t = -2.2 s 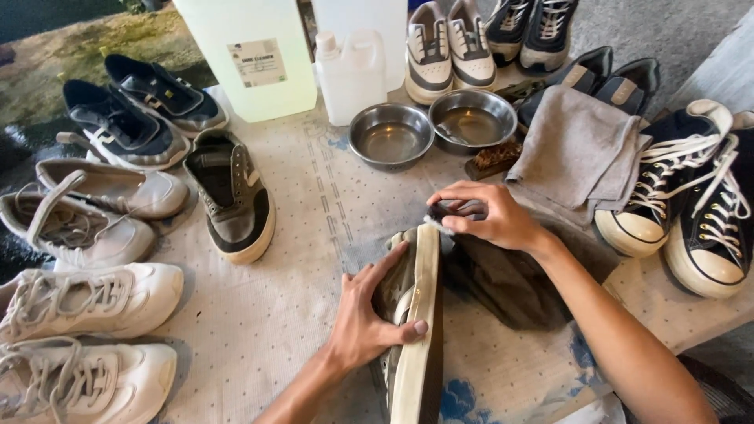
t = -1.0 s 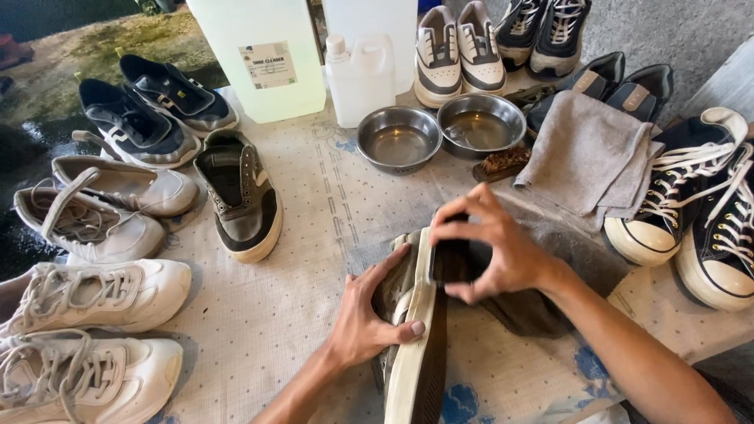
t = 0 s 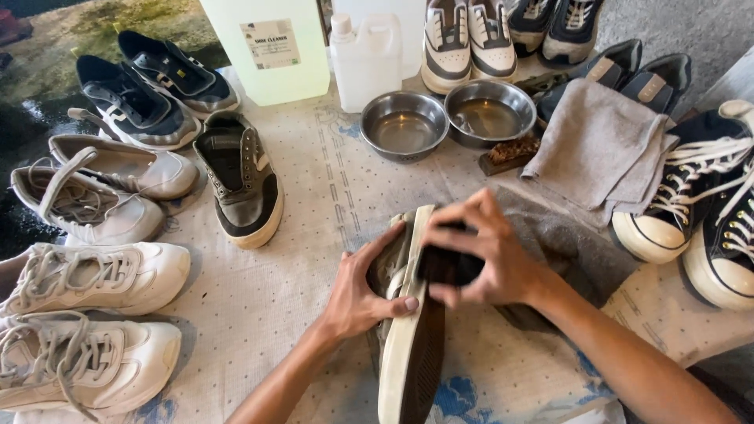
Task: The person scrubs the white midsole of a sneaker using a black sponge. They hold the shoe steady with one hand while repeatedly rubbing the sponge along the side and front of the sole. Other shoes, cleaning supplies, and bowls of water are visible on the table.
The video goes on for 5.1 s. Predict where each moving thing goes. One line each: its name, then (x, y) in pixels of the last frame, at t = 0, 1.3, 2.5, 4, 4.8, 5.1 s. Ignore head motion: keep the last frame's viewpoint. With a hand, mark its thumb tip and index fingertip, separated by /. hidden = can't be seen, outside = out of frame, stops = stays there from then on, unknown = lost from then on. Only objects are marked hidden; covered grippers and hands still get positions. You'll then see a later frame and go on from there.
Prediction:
black scrubbing sponge: (448, 263) (431, 240) (442, 247) (453, 237) (448, 224) (446, 231)
olive sneaker with white midsole: (408, 311) (413, 316) (414, 318) (421, 316) stops
right hand: (431, 297)/(420, 241) (424, 279)/(420, 223) (429, 278)/(420, 235) (443, 263)/(426, 222) (446, 247)/(424, 211) (447, 260)/(426, 208)

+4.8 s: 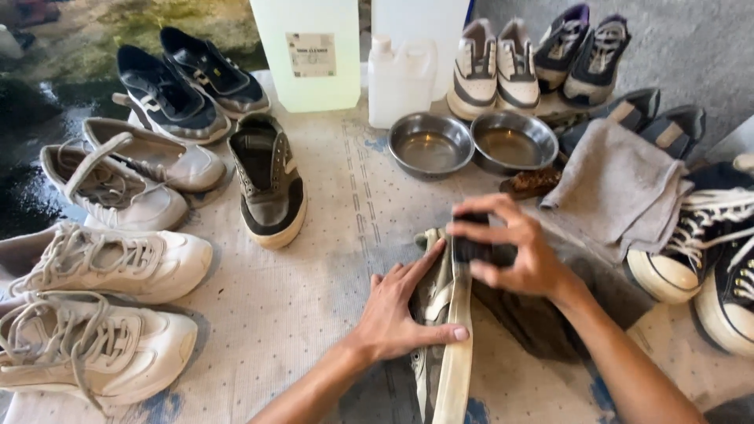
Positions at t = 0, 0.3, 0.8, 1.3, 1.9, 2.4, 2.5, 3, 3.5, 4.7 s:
black scrubbing sponge: (475, 244) (472, 250) (475, 240) (475, 221) (471, 217) (476, 216) (475, 217) (482, 214) (486, 223) (489, 232)
right hand: (470, 267)/(452, 229) (471, 279)/(454, 226) (478, 256)/(456, 226) (482, 225)/(454, 213) (476, 217)/(451, 211) (487, 206)/(462, 209) (481, 211)/(460, 215) (499, 201)/(487, 223) (494, 221)/(464, 208) (492, 246)/(470, 216)

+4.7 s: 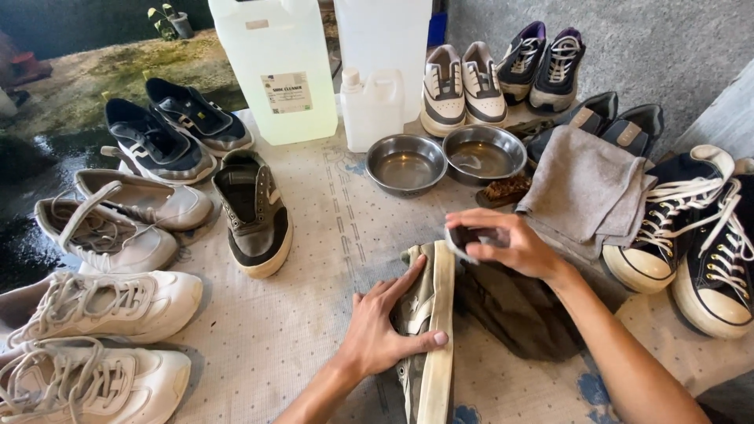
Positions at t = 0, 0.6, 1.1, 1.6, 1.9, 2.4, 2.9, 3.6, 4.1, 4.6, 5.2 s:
black scrubbing sponge: (465, 241) (464, 236) (464, 253) (465, 265) (464, 291) (467, 273) (468, 250) (462, 281) (456, 286) (456, 289) (459, 263)
right hand: (468, 254)/(447, 228) (457, 257)/(449, 222) (453, 285)/(446, 240) (456, 298)/(453, 249) (458, 330)/(442, 277) (449, 294)/(444, 249) (449, 266)/(445, 230) (447, 305)/(436, 260) (445, 317)/(428, 267) (444, 320)/(429, 273) (440, 296)/(429, 253)

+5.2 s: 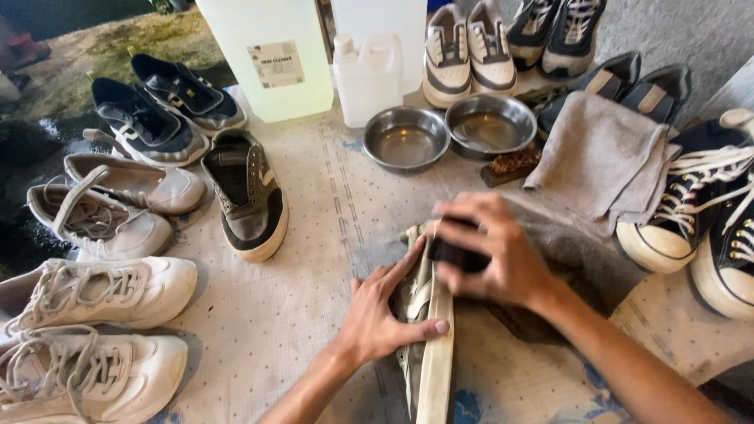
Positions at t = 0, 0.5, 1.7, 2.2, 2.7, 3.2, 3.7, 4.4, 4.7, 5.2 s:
black scrubbing sponge: (458, 246) (455, 277) (462, 268) (464, 258) (463, 251) (460, 235) (457, 235) (462, 260) (462, 261) (460, 225)
right hand: (439, 280)/(427, 236) (442, 313)/(422, 258) (442, 298)/(435, 250) (442, 288)/(439, 237) (443, 281)/(440, 230) (443, 255)/(434, 213) (439, 255)/(428, 216) (452, 287)/(428, 241) (453, 295)/(439, 244) (445, 243)/(435, 210)

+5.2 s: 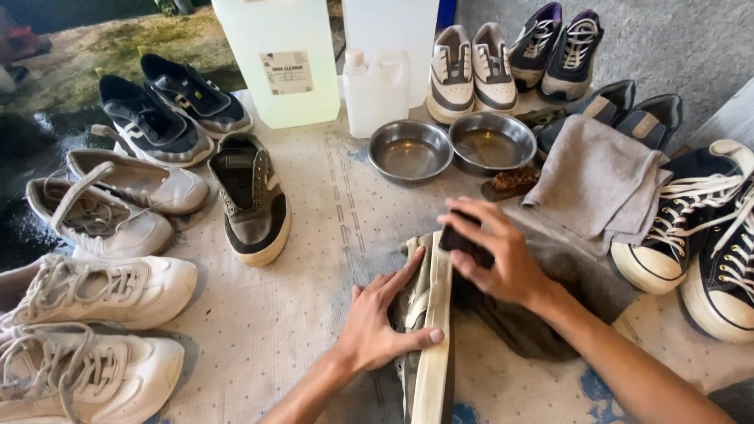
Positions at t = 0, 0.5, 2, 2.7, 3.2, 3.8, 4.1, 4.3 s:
black scrubbing sponge: (464, 238) (454, 230) (447, 221) (454, 219) (458, 225) stops
right hand: (450, 256)/(440, 223) (449, 245)/(432, 209) (459, 216)/(429, 215) (473, 203)/(435, 213) (475, 220)/(439, 215) (469, 222)/(439, 220) (475, 212)/(445, 218) (469, 225)/(446, 221)

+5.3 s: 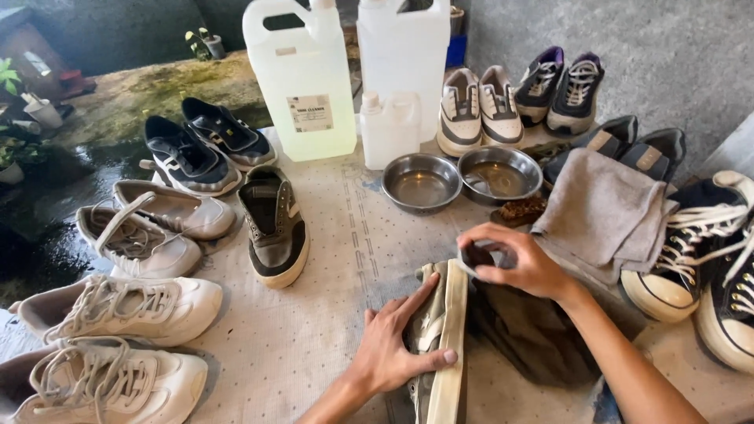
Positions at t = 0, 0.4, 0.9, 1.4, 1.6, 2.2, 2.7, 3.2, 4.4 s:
right hand: (478, 273)/(461, 250) (474, 269)/(458, 248) (477, 270)/(458, 248) (480, 273)/(459, 250) (471, 270)/(459, 246) (471, 267)/(459, 244) (471, 260)/(457, 246) (468, 261)/(455, 242) (483, 256)/(457, 242)

